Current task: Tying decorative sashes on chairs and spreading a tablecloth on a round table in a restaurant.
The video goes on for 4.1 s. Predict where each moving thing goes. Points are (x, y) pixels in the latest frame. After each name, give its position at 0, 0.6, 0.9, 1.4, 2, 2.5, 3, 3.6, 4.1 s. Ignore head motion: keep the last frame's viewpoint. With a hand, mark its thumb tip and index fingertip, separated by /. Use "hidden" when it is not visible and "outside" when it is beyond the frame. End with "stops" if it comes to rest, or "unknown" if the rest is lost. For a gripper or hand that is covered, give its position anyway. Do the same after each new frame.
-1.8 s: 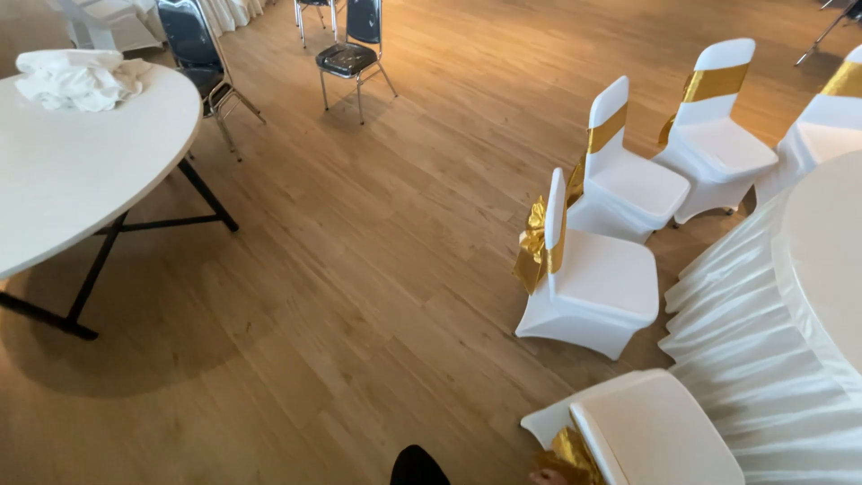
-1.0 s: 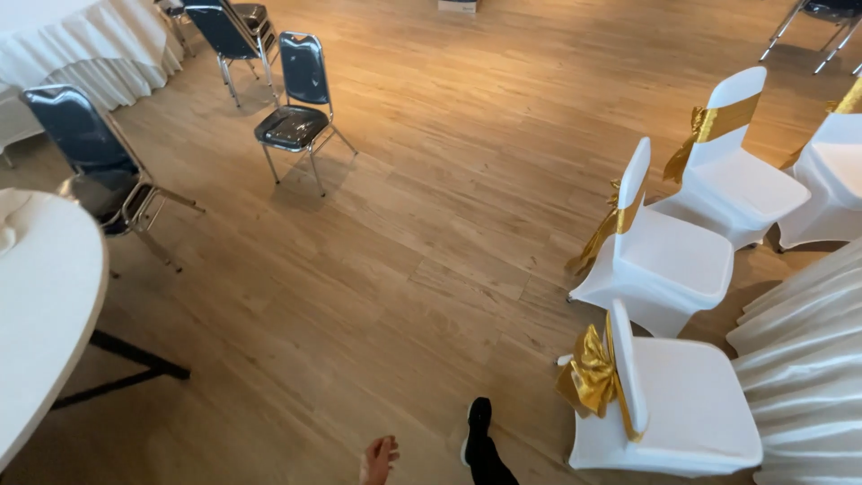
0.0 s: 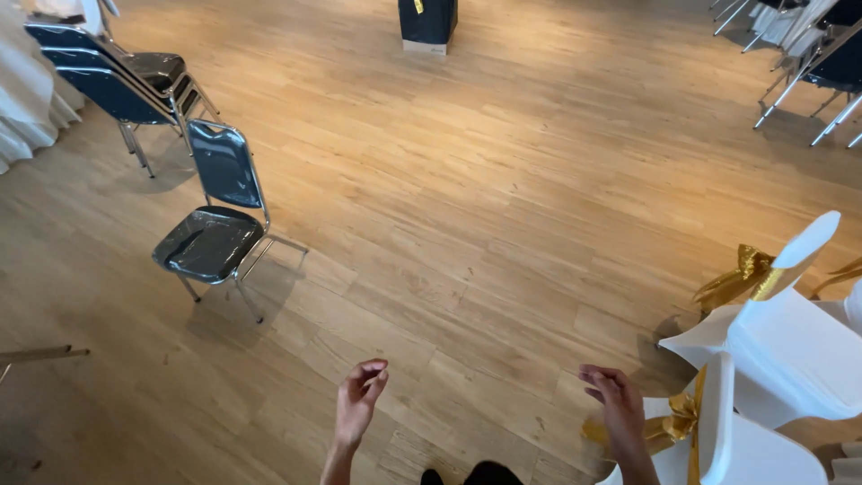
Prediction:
left hand: (384, 377)/(385, 370) (414, 188)/(410, 193) (412, 138)/(413, 142) (423, 42)/(425, 43) (409, 14)/(412, 12) outside outside outside outside
right hand: (599, 378)/(590, 375) (561, 207)/(563, 202) (515, 121)/(514, 119) (520, 77)/(518, 76) outside outside outside outside outside

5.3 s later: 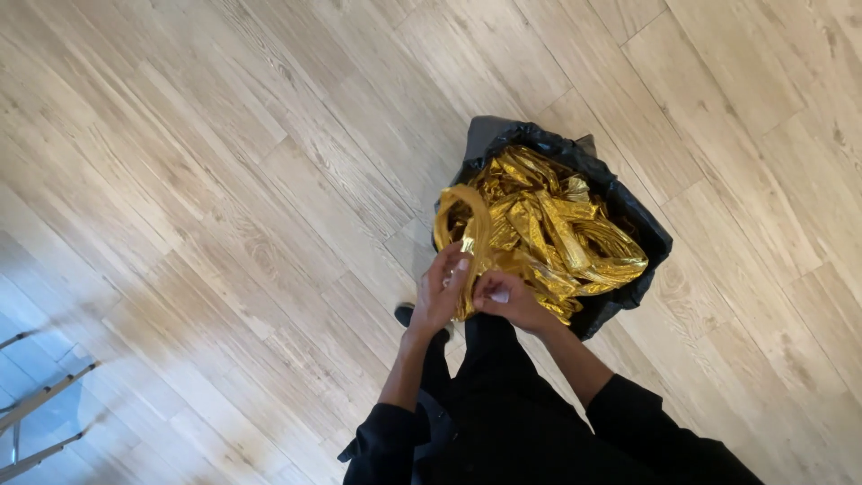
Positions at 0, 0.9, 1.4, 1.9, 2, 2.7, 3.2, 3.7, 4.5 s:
gold chair sash with bow: (471, 242) (340, 448) outside outside outside outside outside outside outside
left hand: (463, 262)/(460, 244) outside outside outside outside outside outside outside outside
right hand: (468, 304)/(471, 293) outside outside outside outside outside outside outside outside

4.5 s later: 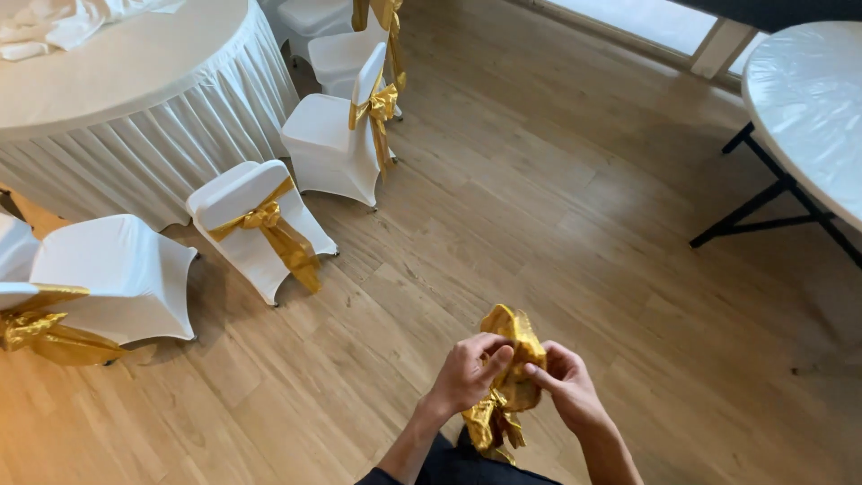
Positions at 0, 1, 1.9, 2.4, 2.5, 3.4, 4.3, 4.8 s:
gold chair sash with bow: (512, 364) (535, 48) outside outside outside outside outside outside
left hand: (512, 353)/(512, 352) (526, 25)/(522, 34) outside outside outside outside outside outside
right hand: (526, 367)/(529, 362) (560, 50)/(565, 55) outside outside outside outside outside outside

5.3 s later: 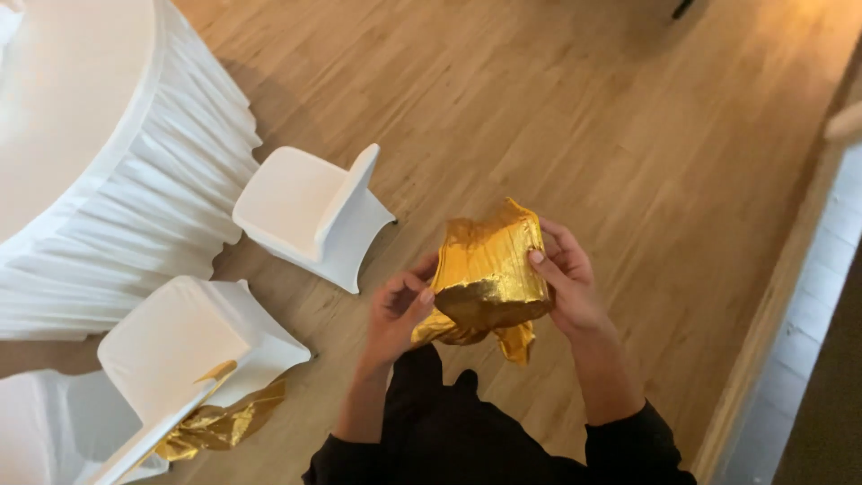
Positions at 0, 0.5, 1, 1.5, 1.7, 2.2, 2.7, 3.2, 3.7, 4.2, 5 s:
gold chair sash with bow: (490, 273) (438, 181) (428, 137) (403, 101) (395, 102) (392, 98) (392, 109) (377, 74) (383, 64) (372, 120) (400, 161)
left hand: (435, 288)/(426, 297) (366, 153)/(386, 141) (378, 156)/(372, 167) (356, 142)/(365, 162) (354, 137)/(350, 138) (344, 134)/(356, 143) (331, 135)/(346, 139) (323, 128)/(321, 127) (363, 71)/(363, 73) (302, 133)/(317, 144) (358, 192)/(357, 197)
right hand: (530, 252)/(529, 221) (454, 167)/(446, 171) (438, 88)/(432, 94) (400, 48)/(398, 48) (397, 40)/(397, 43) (383, 43)/(383, 50) (387, 64)/(382, 72) (380, 39)/(377, 39) outside/(357, 6) (370, 71)/(376, 76) (397, 123)/(404, 125)

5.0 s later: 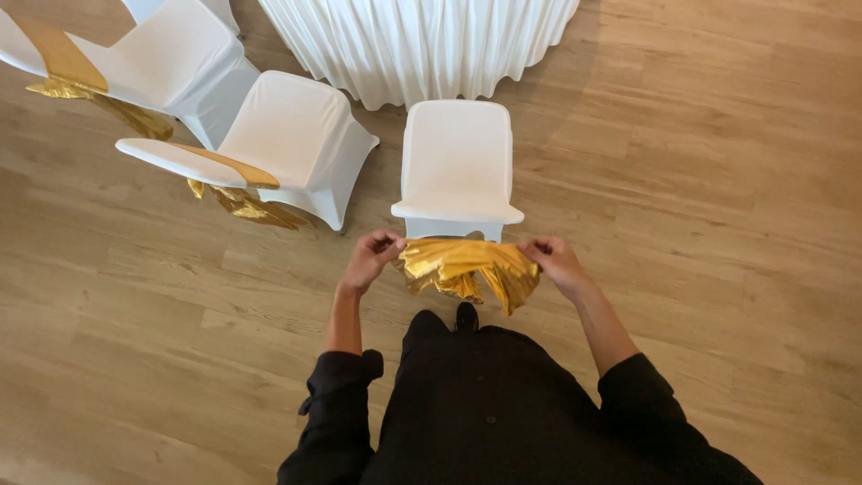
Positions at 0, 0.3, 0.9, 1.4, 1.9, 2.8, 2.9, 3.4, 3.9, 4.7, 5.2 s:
gold chair sash with bow: (470, 267) (459, 299) (442, 270) (456, 222) (465, 218) (456, 216) (456, 214) (453, 217) (455, 220) stops
left hand: (408, 242)/(406, 242) (404, 275)/(400, 273) (389, 240)/(388, 245) (408, 196)/(403, 204) (418, 203)/(409, 209) (395, 208)/(394, 215) (393, 208)/(393, 216) (385, 207)/(389, 216) (395, 213)/(394, 215) (395, 208)/(391, 213) (403, 201)/(401, 201)
right hand: (516, 241)/(520, 250) (510, 279)/(512, 287) (495, 247)/(496, 252) (504, 204)/(508, 206) (514, 208)/(527, 212) (511, 208)/(519, 215) (511, 207)/(519, 215) (507, 208)/(515, 213) (507, 206)/(514, 212) (523, 209)/(527, 215) (515, 214)/(518, 216)

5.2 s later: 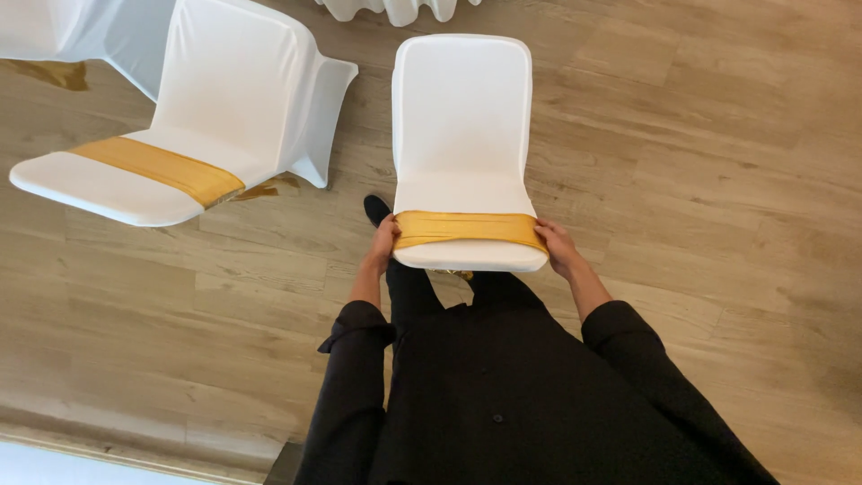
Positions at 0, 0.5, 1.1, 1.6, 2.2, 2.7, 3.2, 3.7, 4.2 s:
left hand: (402, 227)/(397, 212) (403, 224)/(399, 219) (414, 220)/(403, 212) (390, 210)/(392, 218) (393, 220)/(394, 218) (395, 216)/(394, 214) (396, 213)/(395, 213) (397, 214)/(396, 214) (398, 230)/(395, 227)

